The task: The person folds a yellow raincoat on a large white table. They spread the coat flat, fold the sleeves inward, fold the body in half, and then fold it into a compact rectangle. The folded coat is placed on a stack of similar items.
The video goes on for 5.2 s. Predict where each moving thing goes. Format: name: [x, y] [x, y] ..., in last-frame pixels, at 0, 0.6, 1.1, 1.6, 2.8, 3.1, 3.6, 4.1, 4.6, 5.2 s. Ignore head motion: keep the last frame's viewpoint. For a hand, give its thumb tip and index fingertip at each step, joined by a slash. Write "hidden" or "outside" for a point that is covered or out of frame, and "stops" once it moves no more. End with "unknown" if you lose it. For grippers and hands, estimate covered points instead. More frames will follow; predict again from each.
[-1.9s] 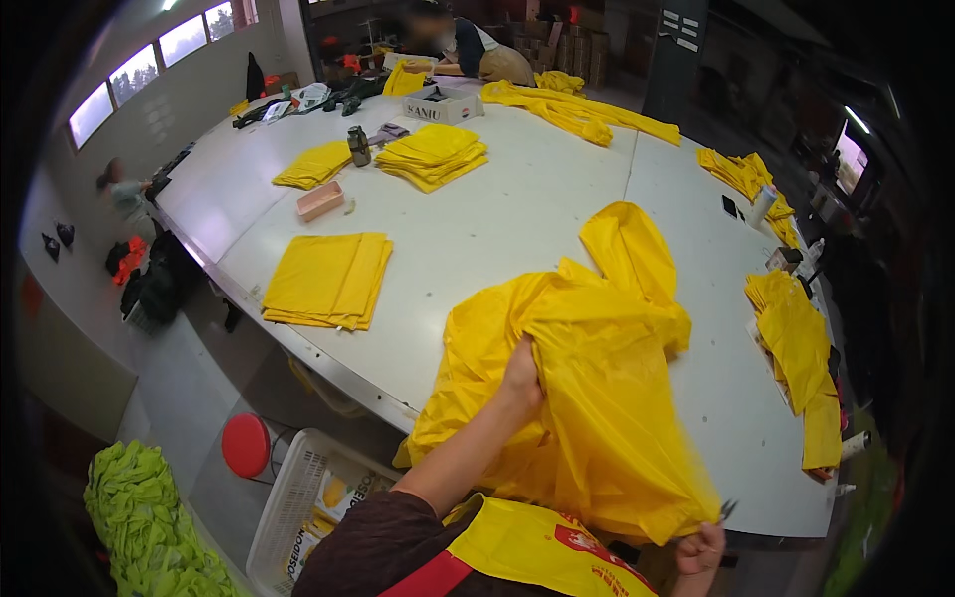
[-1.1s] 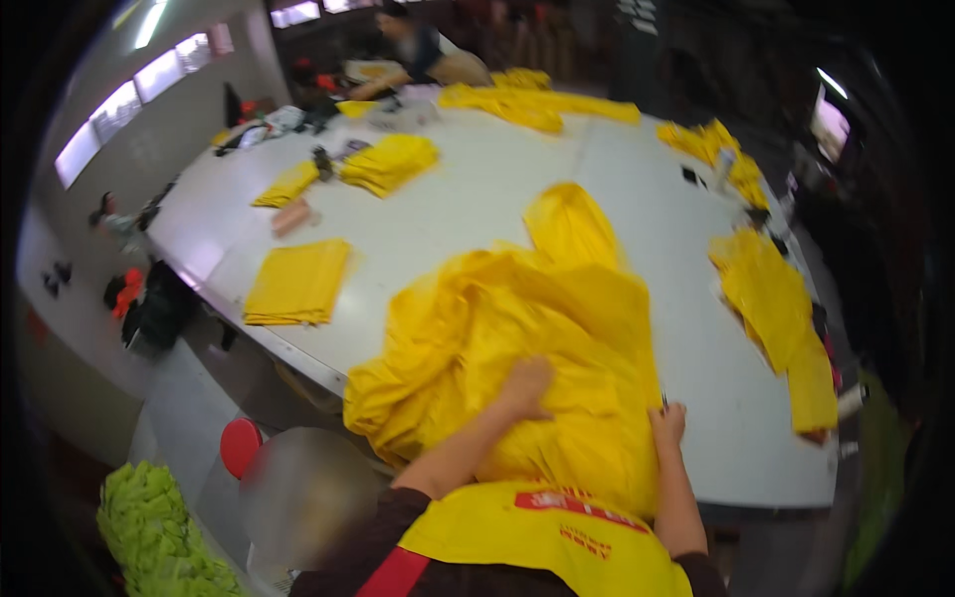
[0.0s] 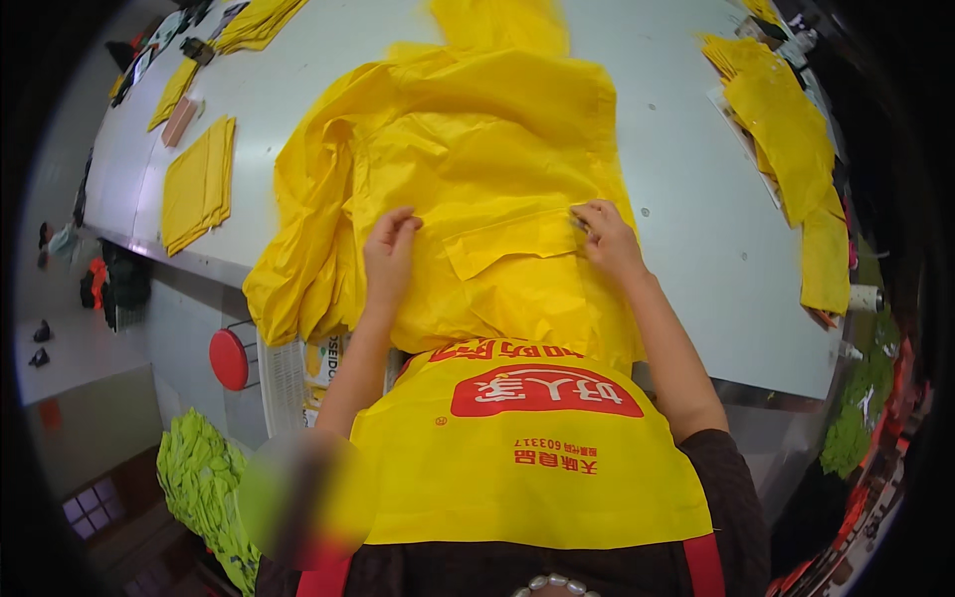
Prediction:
yellow hooded raincoat: [466, 194] [454, 202] [455, 205] [450, 198] [492, 209] [489, 219] [483, 239] [453, 218] [478, 182] [401, 276]
small thread snips: [579, 222] [568, 184] [541, 208] [468, 238] [643, 356] [666, 364] [705, 378] [767, 315] stops
left hand: [409, 224]/[411, 210] [444, 245]/[438, 235] [444, 230]/[440, 231] [448, 228]/[446, 234] [520, 242]/[522, 207] [607, 320]/[614, 303] [407, 205]/[414, 195] [385, 221]/[403, 207] [485, 328]/[491, 308] [444, 352]/[455, 332]
right hand: [587, 233]/[581, 211] [560, 188]/[567, 190] [536, 210]/[539, 201] [460, 241]/[472, 239] [621, 354]/[636, 354] [616, 368]/[621, 359] [681, 380]/[683, 378] [748, 317]/[771, 309] [577, 153]/[595, 137] [413, 330]/[402, 312]

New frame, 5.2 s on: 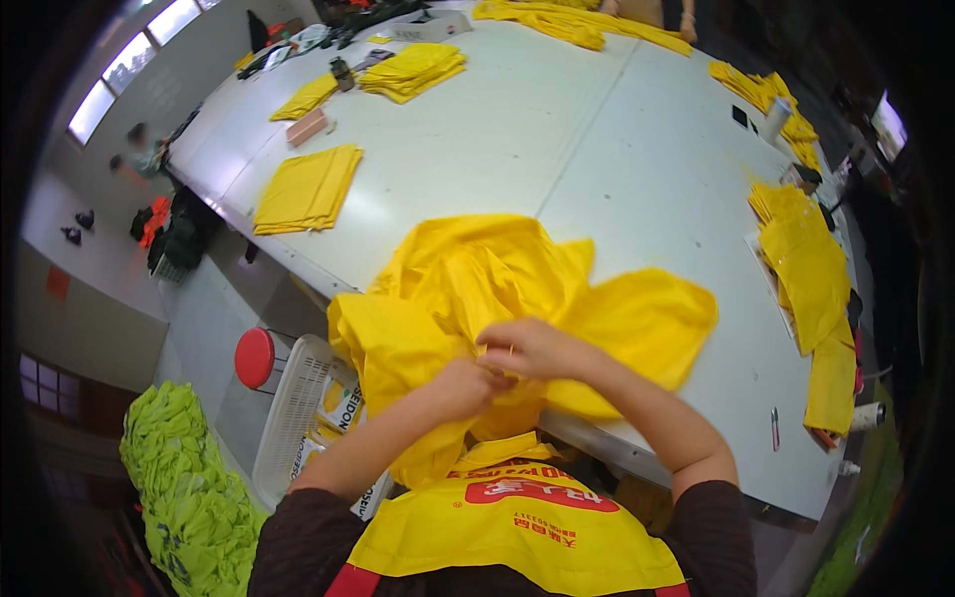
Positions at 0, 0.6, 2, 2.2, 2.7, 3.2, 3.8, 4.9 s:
yellow hooded raincoat: [485, 321] [276, 482] [328, 490] [287, 458] [597, 215] [584, 244] [568, 272] [584, 270]
left hand: [492, 399]/[509, 384] [154, 476]/[156, 484] [202, 448]/[207, 441] [157, 342]/[173, 319] [509, 53]/[496, 12] [482, 311]/[459, 277] [405, 326]/[393, 325] [465, 264]/[479, 267]
right hand: [486, 360]/[479, 346] [354, 427]/[358, 412] [483, 507]/[512, 426] [789, 469]/[822, 324] [755, 55]/[750, 44] [590, 392]/[614, 372] [608, 503]/[617, 481] [660, 325]/[656, 329]

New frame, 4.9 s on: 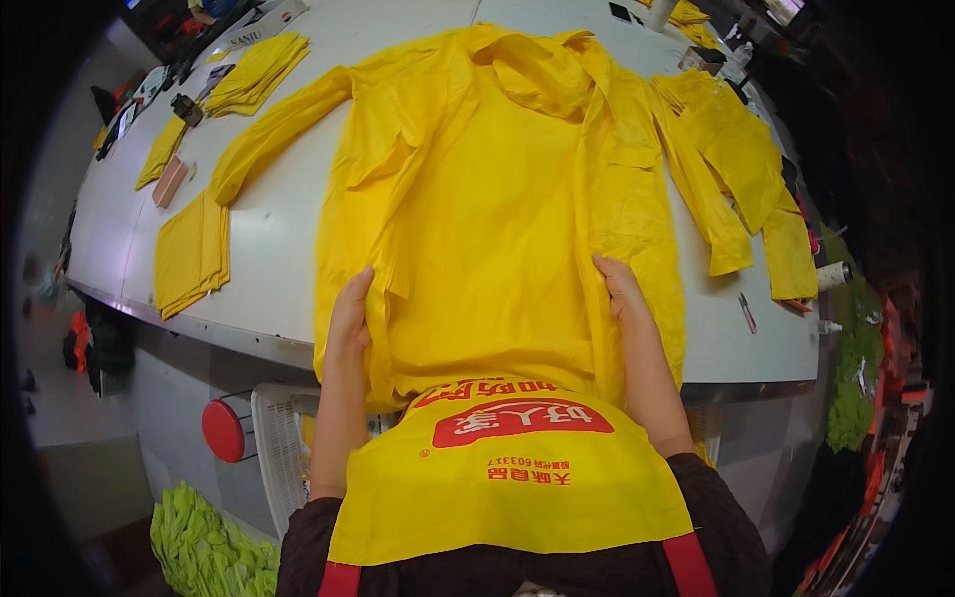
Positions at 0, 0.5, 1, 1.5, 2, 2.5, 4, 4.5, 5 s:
yellow hooded raincoat: [500, 224] [473, 234] [501, 227] [503, 219] [513, 191] [508, 177] [512, 206] [499, 186] [493, 189]
left hand: [372, 268]/[387, 265] [387, 267]/[403, 268] [423, 316]/[427, 314] [461, 282]/[470, 284] [505, 269]/[509, 276] [523, 267]/[534, 278] [536, 252]/[541, 254] [544, 260]/[547, 268] [539, 254]/[547, 269]
right hand: [599, 251]/[595, 254] [519, 291]/[522, 289] [436, 287]/[443, 289] [500, 288]/[508, 280] [534, 278]/[554, 266] [535, 272]/[552, 269] [563, 282]/[564, 262] [548, 282]/[548, 272] [529, 290]/[528, 297]

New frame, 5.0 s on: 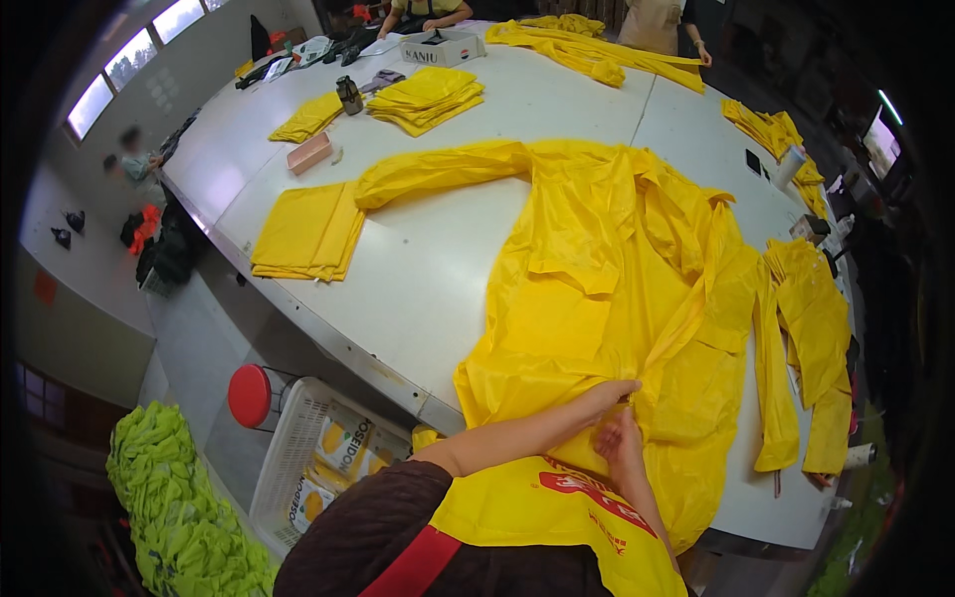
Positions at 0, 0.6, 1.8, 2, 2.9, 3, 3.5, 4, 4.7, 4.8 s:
yellow hooded raincoat: [619, 313] [626, 345] [623, 336] [612, 327] [625, 328] [629, 328] [630, 323] [626, 344] [621, 353] [624, 345]
left hand: [637, 382]/[637, 396] [609, 385]/[609, 386] [616, 403]/[621, 413] [613, 396]/[609, 411] [603, 403]/[589, 422] [602, 400]/[592, 420] [588, 399]/[597, 412] [570, 500]/[571, 492] [464, 506]/[463, 502] [451, 492]/[451, 488]
right hand: [618, 410]/[614, 415] [627, 412]/[631, 402] [626, 415]/[633, 402] [614, 426]/[610, 424] [621, 404]/[628, 405] [624, 389]/[629, 391] [659, 282]/[659, 273] [576, 449]/[591, 408] [567, 460]/[588, 420] [565, 460]/[587, 421]

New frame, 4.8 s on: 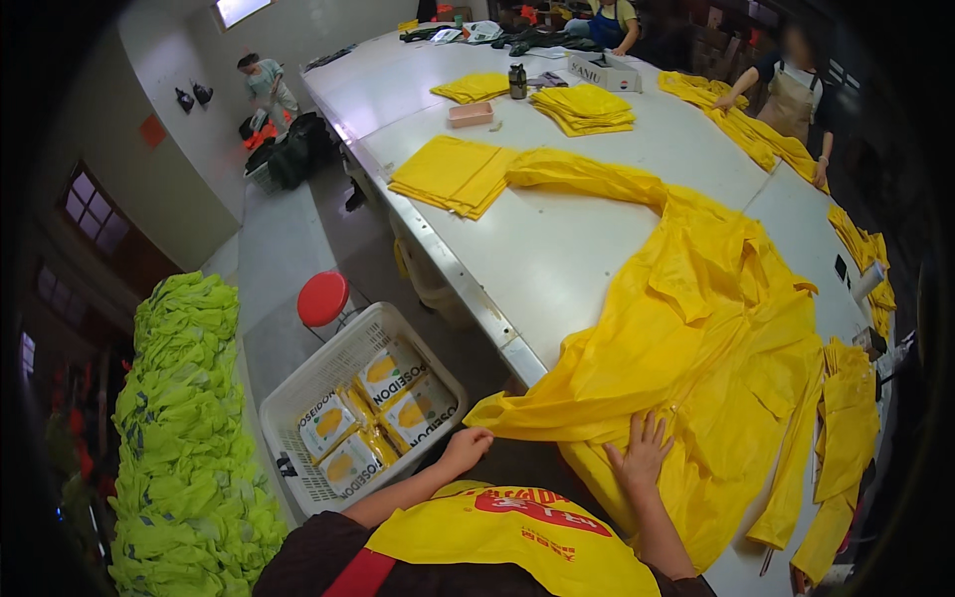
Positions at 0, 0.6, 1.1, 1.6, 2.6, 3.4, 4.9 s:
yellow hooded raincoat: [694, 358] [697, 344] [702, 319] [708, 312] [693, 371] [634, 314] [643, 339]
left hand: [489, 439]/[490, 438] [479, 284]/[470, 272] [478, 213]/[463, 194] [465, 204]/[450, 183] [419, 411]/[426, 403] [592, 357]/[589, 319] [581, 315]/[577, 296]
right hand: [607, 446]/[639, 418] [634, 440]/[647, 428] [624, 368]/[643, 358] [624, 369]/[643, 361] [699, 520]/[725, 519] [702, 464]/[738, 447] [748, 383]/[773, 375]

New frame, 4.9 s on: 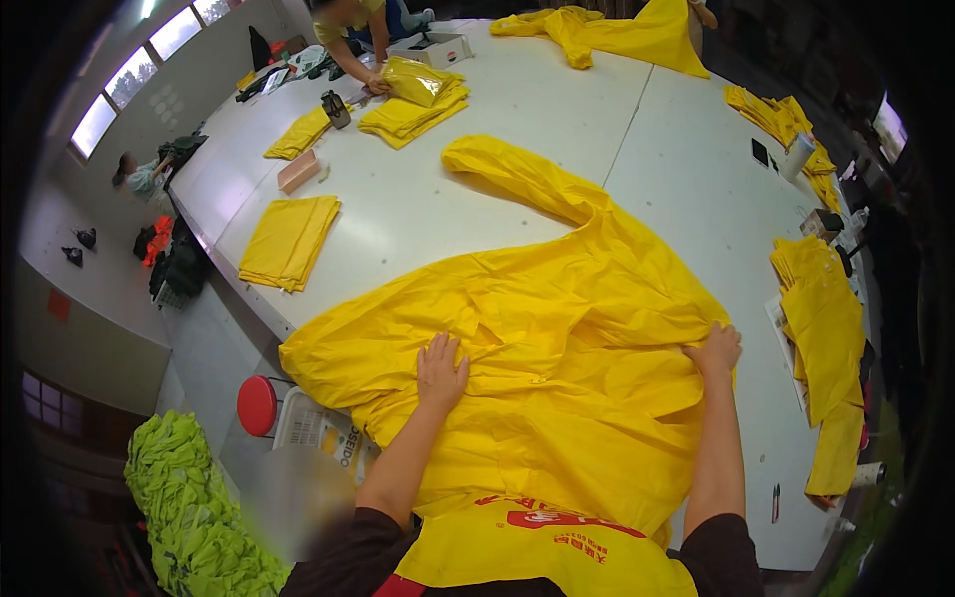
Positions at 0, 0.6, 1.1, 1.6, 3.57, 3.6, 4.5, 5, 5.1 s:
yellow hooded raincoat: [545, 358] [584, 364] [578, 373] [576, 388] [551, 385] [550, 385] [545, 367] [571, 375] [585, 377]
left hand: [465, 360]/[455, 341] [459, 352]/[453, 331] [458, 349]/[452, 328] [459, 351]/[453, 328] [513, 404]/[514, 388] [513, 402]/[513, 386] [487, 404]/[492, 401] [464, 398]/[480, 389] [461, 398]/[477, 389]
right hand: [690, 350]/[719, 328] [775, 313]/[786, 308] [712, 360]/[713, 358] [810, 335]/[805, 324] [556, 415]/[555, 406] [556, 417]/[556, 409] [535, 404]/[550, 400] [643, 382]/[646, 381] [717, 373]/[723, 374]

